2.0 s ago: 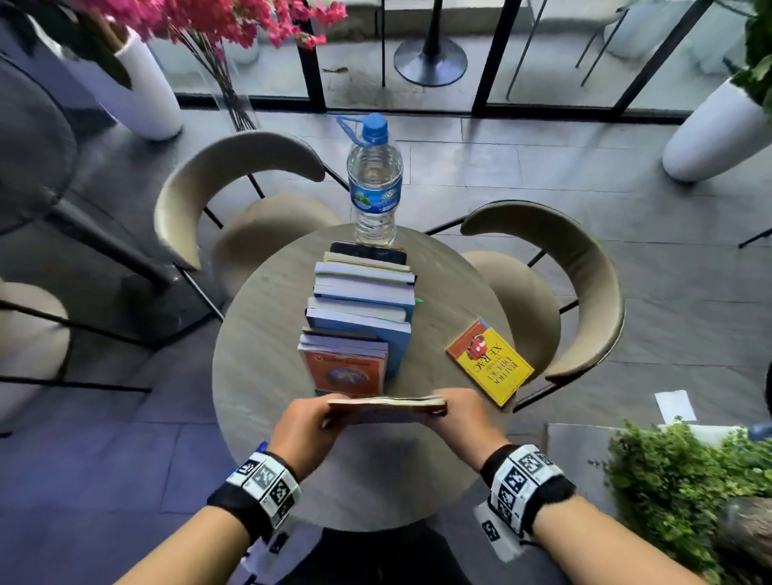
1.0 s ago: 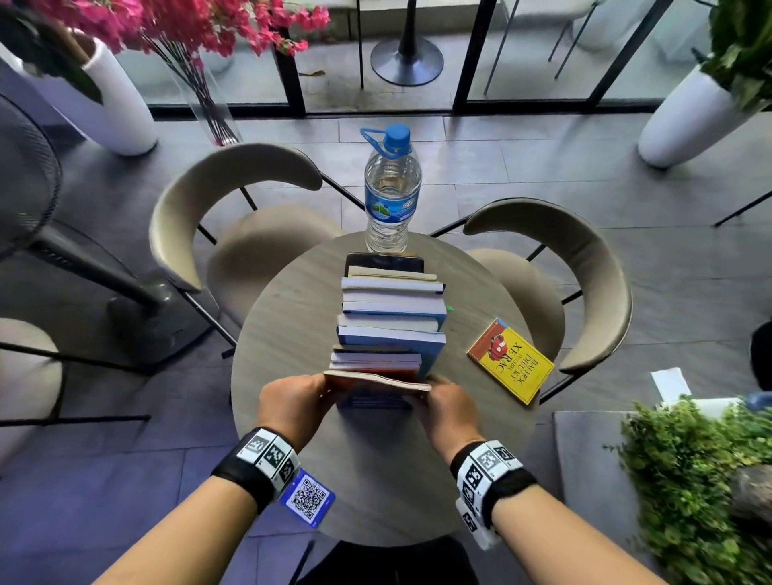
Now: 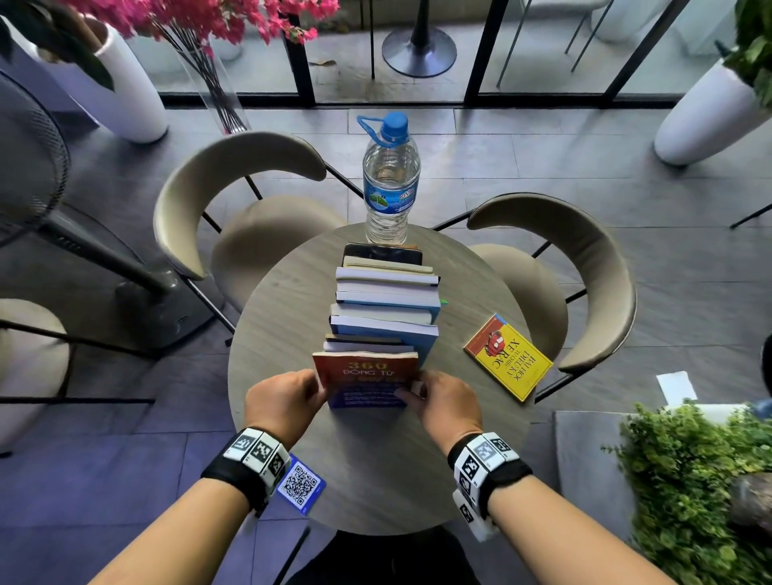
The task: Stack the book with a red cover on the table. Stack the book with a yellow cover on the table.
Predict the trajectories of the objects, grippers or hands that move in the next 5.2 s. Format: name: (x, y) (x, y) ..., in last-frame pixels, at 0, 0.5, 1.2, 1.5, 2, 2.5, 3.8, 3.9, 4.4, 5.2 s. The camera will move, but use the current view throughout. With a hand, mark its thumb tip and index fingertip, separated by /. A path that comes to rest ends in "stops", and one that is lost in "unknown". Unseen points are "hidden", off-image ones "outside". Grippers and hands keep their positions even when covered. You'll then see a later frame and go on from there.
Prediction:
small yellow covered book: (508, 357) (508, 357) (508, 357) (508, 357) (508, 357) (512, 357) (493, 407) (465, 420) (382, 406) (369, 395)
left hand: (331, 386)/(304, 401) (327, 384)/(318, 386) (328, 386)/(318, 396) (337, 397)/(327, 412) (396, 417)/(391, 416) (510, 383)/(511, 343) (479, 411)/(486, 404) (441, 430)/(449, 421) (360, 416)/(359, 412) (353, 407)/(320, 341)
right hand: (397, 389)/(418, 388) (400, 387)/(412, 387) (402, 386)/(412, 385) (403, 388)/(412, 384) (421, 402)/(429, 390) (529, 367)/(559, 366) (525, 402)/(523, 392) (490, 417)/(491, 405) (400, 415)/(411, 421) (391, 397)/(399, 401)

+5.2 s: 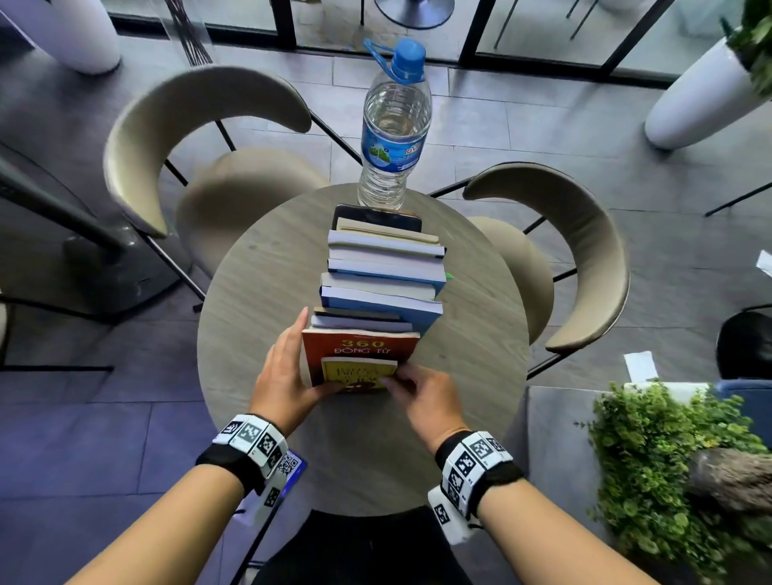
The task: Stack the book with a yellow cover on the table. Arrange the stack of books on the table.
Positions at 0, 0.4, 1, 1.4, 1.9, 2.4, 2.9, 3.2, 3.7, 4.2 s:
red and blue covered book: (359, 350) (359, 350) (365, 344) (373, 344) (375, 343) (377, 345) (376, 363) (371, 363) (367, 357) (371, 368)
stack of assorted books: (384, 277) (384, 277) (381, 278) (383, 278) (383, 274) (382, 278) (383, 292) (383, 295) (365, 288) (371, 298)
left hand: (340, 386)/(305, 314) (344, 386)/(318, 310) (339, 373)/(323, 271) (345, 363)/(331, 272) (347, 360)/(330, 269) (348, 360)/(325, 273) (351, 363)/(334, 288) (348, 343)/(334, 270) (345, 357)/(328, 278) (340, 365)/(321, 278)
right hand: (382, 377)/(390, 380) (383, 384)/(402, 372) (391, 374)/(406, 311) (389, 372)/(400, 323) (388, 363)/(407, 315) (389, 363)/(407, 315) (396, 349)/(391, 335) (418, 338)/(411, 314) (402, 330)/(401, 282) (418, 365)/(399, 316)

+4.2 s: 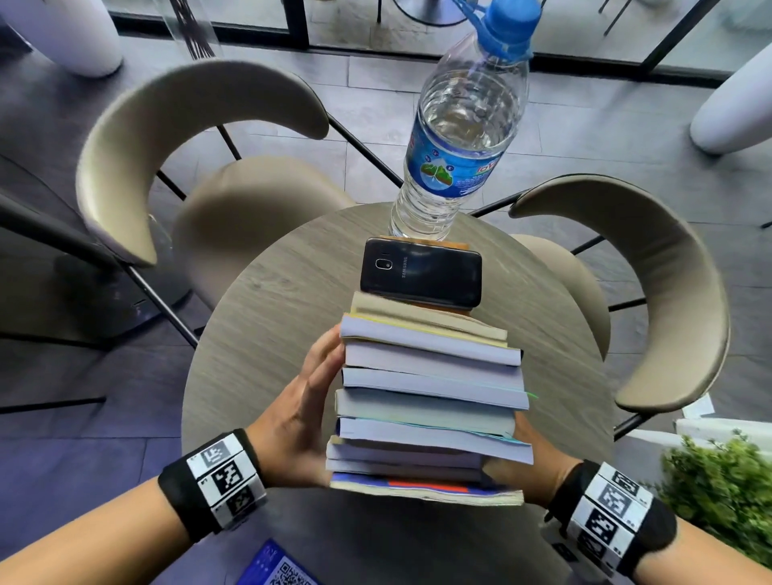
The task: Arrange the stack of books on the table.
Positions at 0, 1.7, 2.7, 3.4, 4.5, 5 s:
red and blue covered book: (425, 490) (359, 527) (203, 466) (185, 499) (193, 486) (242, 495)
small yellow covered book: hidden hidden (239, 481) (209, 513) (223, 502) (308, 523)
stack of assorted books: (428, 391) (363, 414) (228, 398) (201, 421) (213, 409) (245, 413)
left hand: (374, 469)/(347, 340) (328, 501)/(339, 413) (263, 485)/(175, 425) (234, 493)/(88, 447) (203, 466)/(115, 347) (229, 482)/(155, 338)
right hand: (477, 455)/(455, 393) (394, 494)/(421, 371) (232, 509)/(184, 356) (206, 539)/(163, 375) (241, 513)/(167, 384) (289, 511)/(232, 372)

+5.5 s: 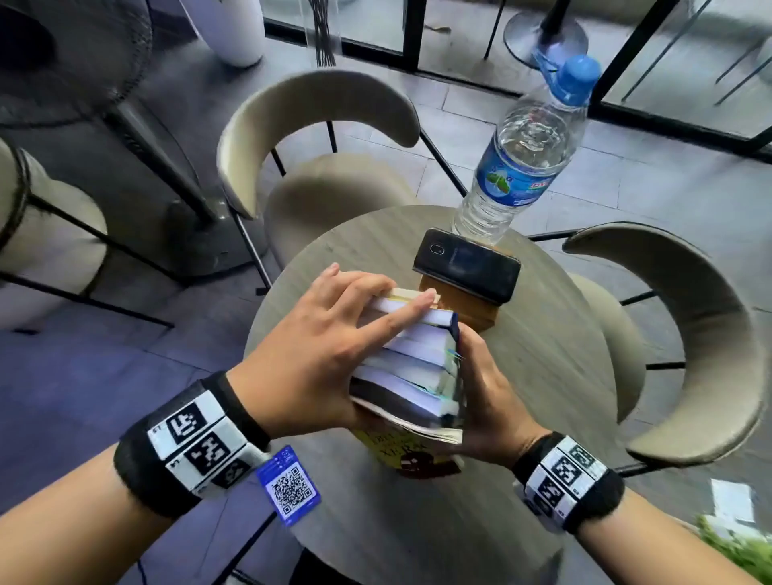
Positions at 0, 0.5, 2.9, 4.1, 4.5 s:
red and blue covered book: (405, 422) (429, 444) (450, 416) (450, 396) (443, 400)
small yellow covered book: (408, 452) (418, 466) hidden (422, 395) (425, 406)
stack of assorted books: (407, 355) (428, 360) (459, 344) (460, 329) (456, 332)
left hand: (390, 418)/(418, 297) (355, 458)/(327, 357) (395, 398)/(408, 287) (402, 395)/(405, 284) (395, 407)/(392, 316)
right hand: (412, 429)/(451, 317) (449, 416)/(486, 330) (485, 370)/(469, 360) (445, 417)/(474, 348) (437, 428)/(468, 359)

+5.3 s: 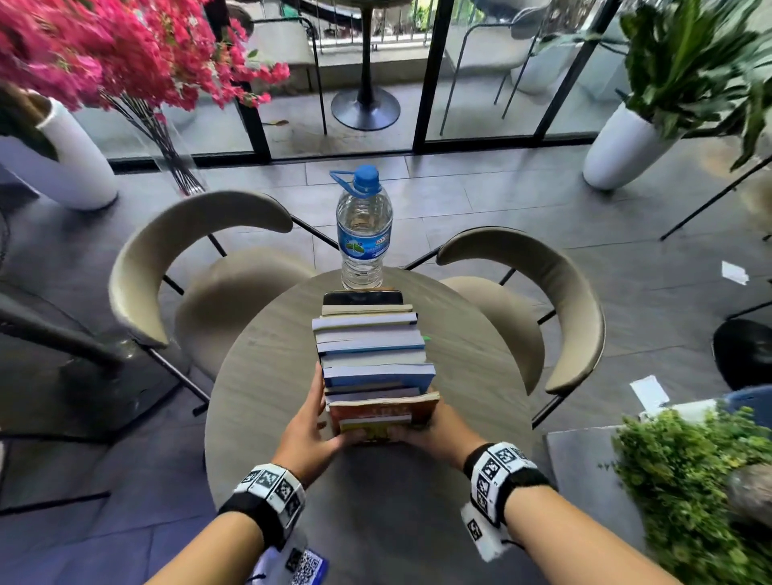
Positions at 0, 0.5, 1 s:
left hand: (365, 432)/(329, 366) (363, 431)/(334, 379) (366, 442)/(343, 388)
right hand: (386, 432)/(397, 391) (383, 429)/(391, 392) (388, 444)/(411, 375)

